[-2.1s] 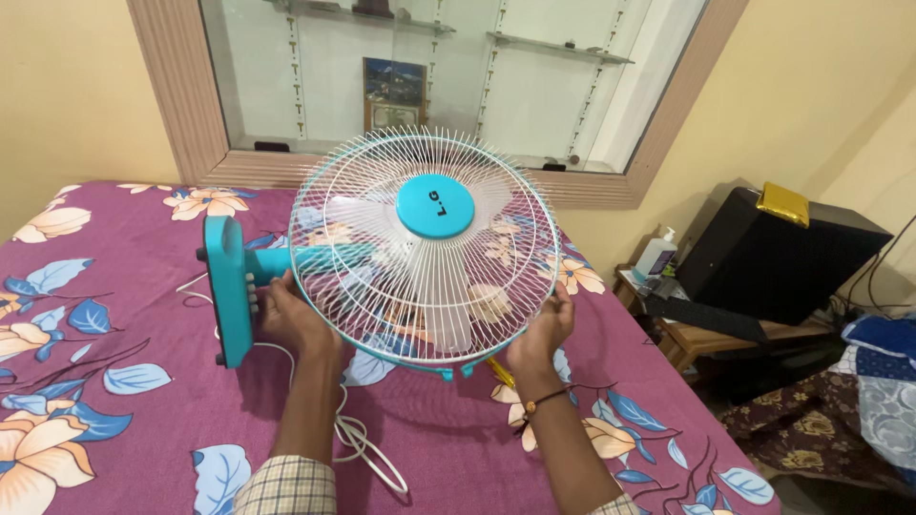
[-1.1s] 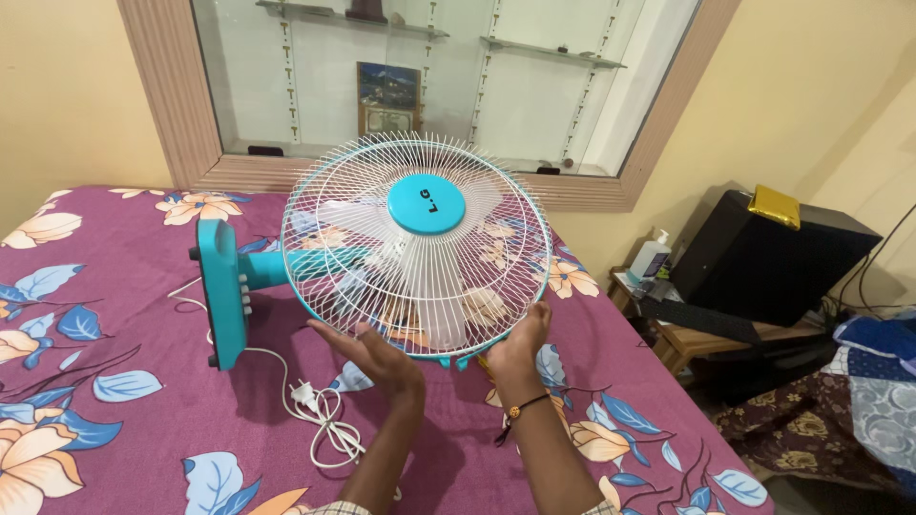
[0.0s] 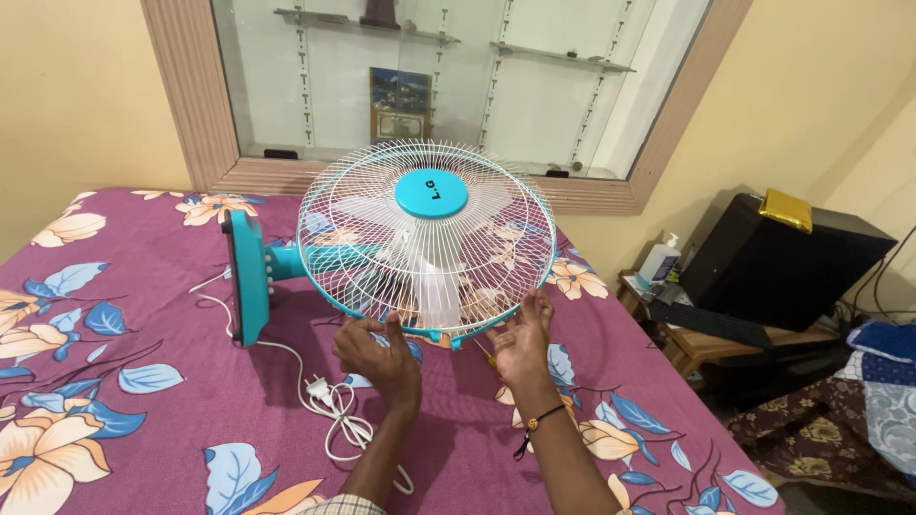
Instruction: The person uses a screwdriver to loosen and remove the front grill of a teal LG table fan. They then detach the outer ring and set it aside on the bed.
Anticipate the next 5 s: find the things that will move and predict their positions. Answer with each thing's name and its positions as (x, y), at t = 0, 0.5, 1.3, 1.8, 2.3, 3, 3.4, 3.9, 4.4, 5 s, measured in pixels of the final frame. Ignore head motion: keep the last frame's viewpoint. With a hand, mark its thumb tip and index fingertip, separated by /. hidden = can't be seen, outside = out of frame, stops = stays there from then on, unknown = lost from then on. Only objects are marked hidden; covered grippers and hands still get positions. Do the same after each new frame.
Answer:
small metal screw: hidden hidden hidden hidden hidden (541, 321) (541, 321) (540, 323) (524, 327) (491, 338)
left hand: (396, 316)/(381, 332) (428, 334)/(399, 332) (452, 338)/(416, 332) (420, 328)/(390, 324) (416, 325)/(386, 325) (406, 330)/(378, 329) stops
right hand: (529, 292)/(533, 293) (533, 294)/(536, 297) (525, 295)/(533, 297) (505, 301)/(518, 299) (502, 323)/(513, 307) (552, 341)/(551, 333) (544, 339)/(536, 321) (539, 339)/(533, 334) (533, 320)/(524, 326) (495, 325)/(487, 331)

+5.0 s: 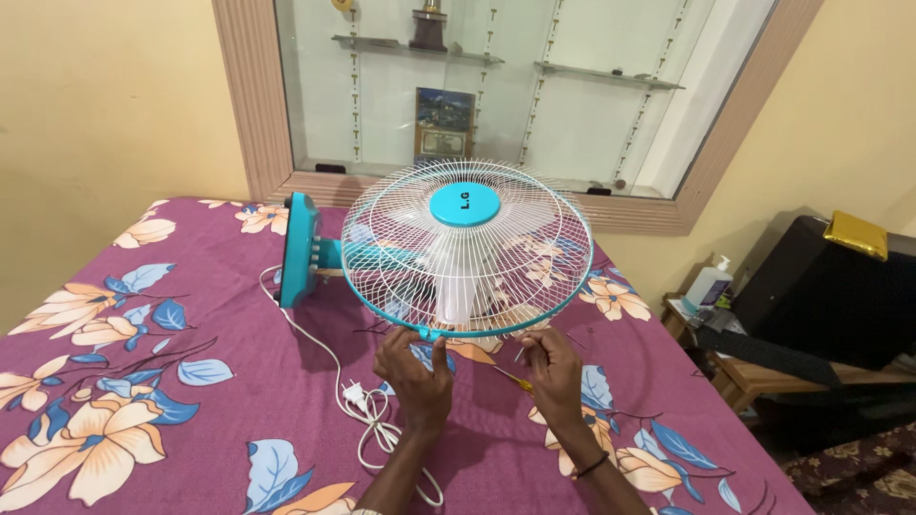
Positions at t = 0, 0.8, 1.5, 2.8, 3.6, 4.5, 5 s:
small metal screw: (521, 349) (456, 348) (451, 344) (446, 339) stops
left hand: (445, 339)/(417, 335) (442, 341)/(418, 335) (442, 343)/(419, 338) (444, 345)/(423, 336) (439, 343)/(423, 340) (422, 331)/(425, 340) (424, 330)/(427, 334)
right hand: (526, 336)/(518, 342) (471, 357)/(467, 346) (458, 349)/(453, 341) (453, 342)/(452, 336) (448, 351)/(446, 337) stops

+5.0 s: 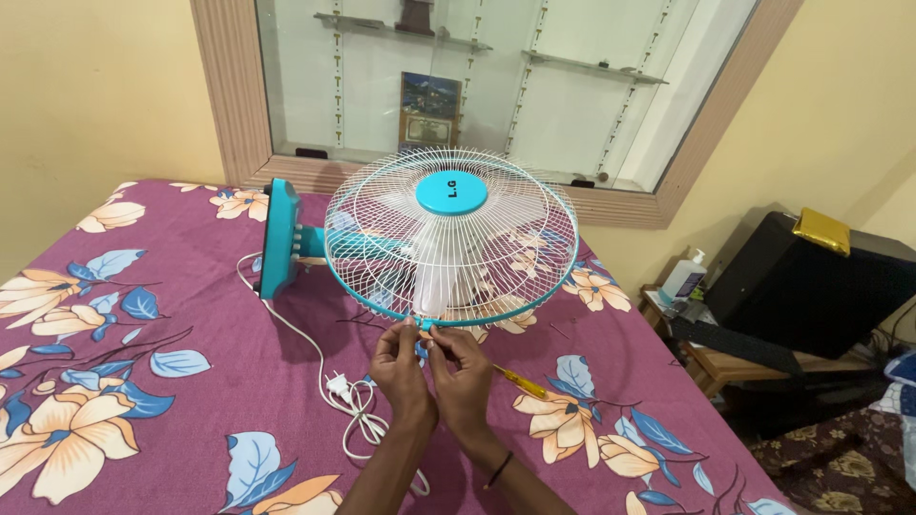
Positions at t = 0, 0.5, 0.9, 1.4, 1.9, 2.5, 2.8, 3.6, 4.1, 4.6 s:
yellow-handled screwdriver: (517, 379) (517, 379) (517, 379) (517, 379) (517, 379) (517, 379) (513, 377) (491, 362) (477, 338) (477, 340)
right hand: (433, 345)/(431, 329) (434, 348)/(429, 329) (435, 350)/(429, 333) (436, 353)/(428, 331) (440, 352)/(429, 334) (463, 350)/(454, 336) (515, 380)/(522, 359) (493, 371)/(488, 362) (482, 350)/(473, 330) (481, 351)/(470, 331)

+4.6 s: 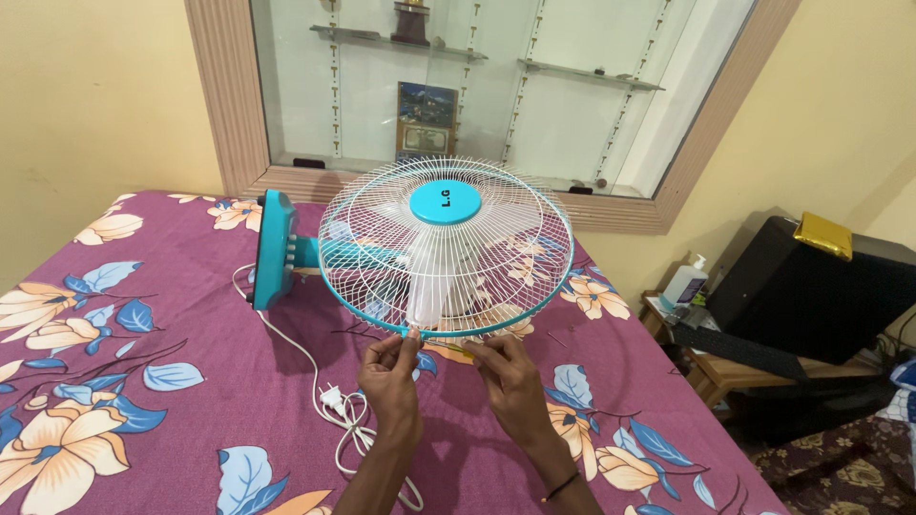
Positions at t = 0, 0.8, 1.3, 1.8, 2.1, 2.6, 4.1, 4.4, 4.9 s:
right hand: (475, 363)/(463, 342) (477, 373)/(459, 347) (479, 364)/(462, 344) (475, 363)/(460, 344) (464, 358)/(458, 349) (451, 370)/(466, 365) (456, 346)/(464, 359) (454, 362)/(463, 351) (452, 354)/(462, 356)

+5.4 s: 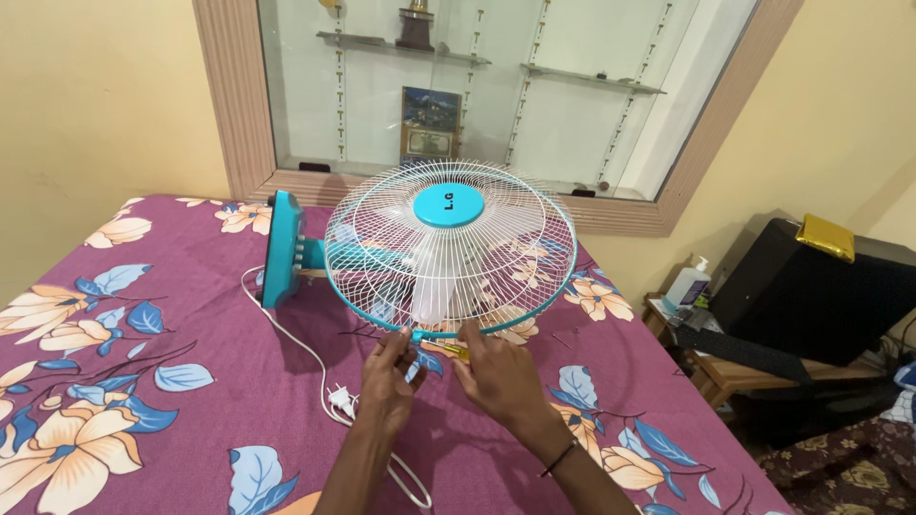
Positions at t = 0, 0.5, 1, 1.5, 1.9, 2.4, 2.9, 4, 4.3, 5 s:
left hand: (406, 331)/(403, 341) (409, 334)/(373, 331) (404, 337)/(373, 321) stops
right hand: (455, 363)/(467, 342) (461, 357)/(470, 352) (451, 360)/(459, 349) (449, 358)/(460, 359) (454, 365)/(462, 358) (456, 358)/(462, 350) (446, 367)/(464, 349) (449, 357)/(462, 359) (447, 369)/(460, 348) (452, 355)/(452, 346)

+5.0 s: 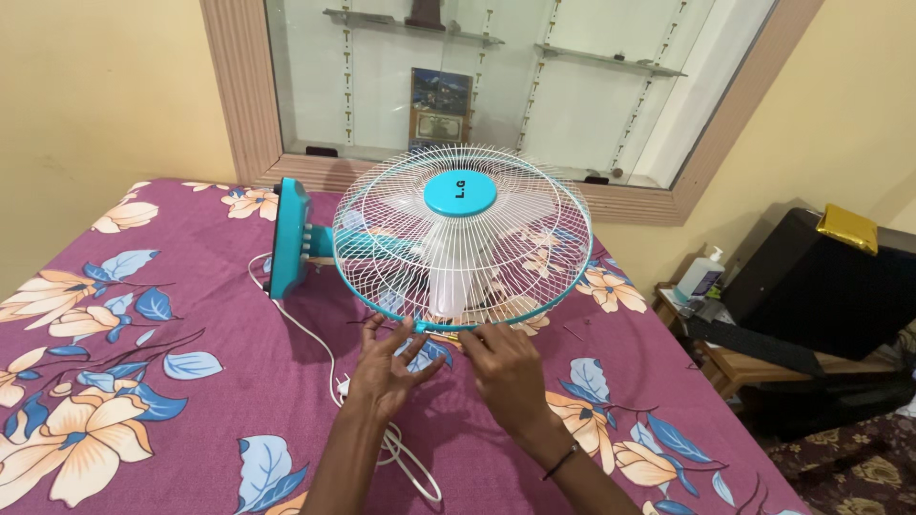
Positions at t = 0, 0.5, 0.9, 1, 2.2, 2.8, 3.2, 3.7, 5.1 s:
left hand: (409, 323)/(386, 312) (407, 327)/(382, 317) (407, 319)/(409, 325) (406, 320)/(402, 327) (408, 325)/(411, 329) (409, 324)/(410, 326) (408, 325)/(412, 326) (410, 325)/(412, 329) (412, 327)/(417, 333)
right hand: (463, 345)/(464, 336) (452, 348)/(460, 347) (459, 358)/(462, 345) (462, 353)/(462, 344) (468, 358)/(472, 349) (465, 353)/(469, 344) (458, 345)/(469, 353) (469, 361)/(477, 354) (472, 364)/(477, 350)

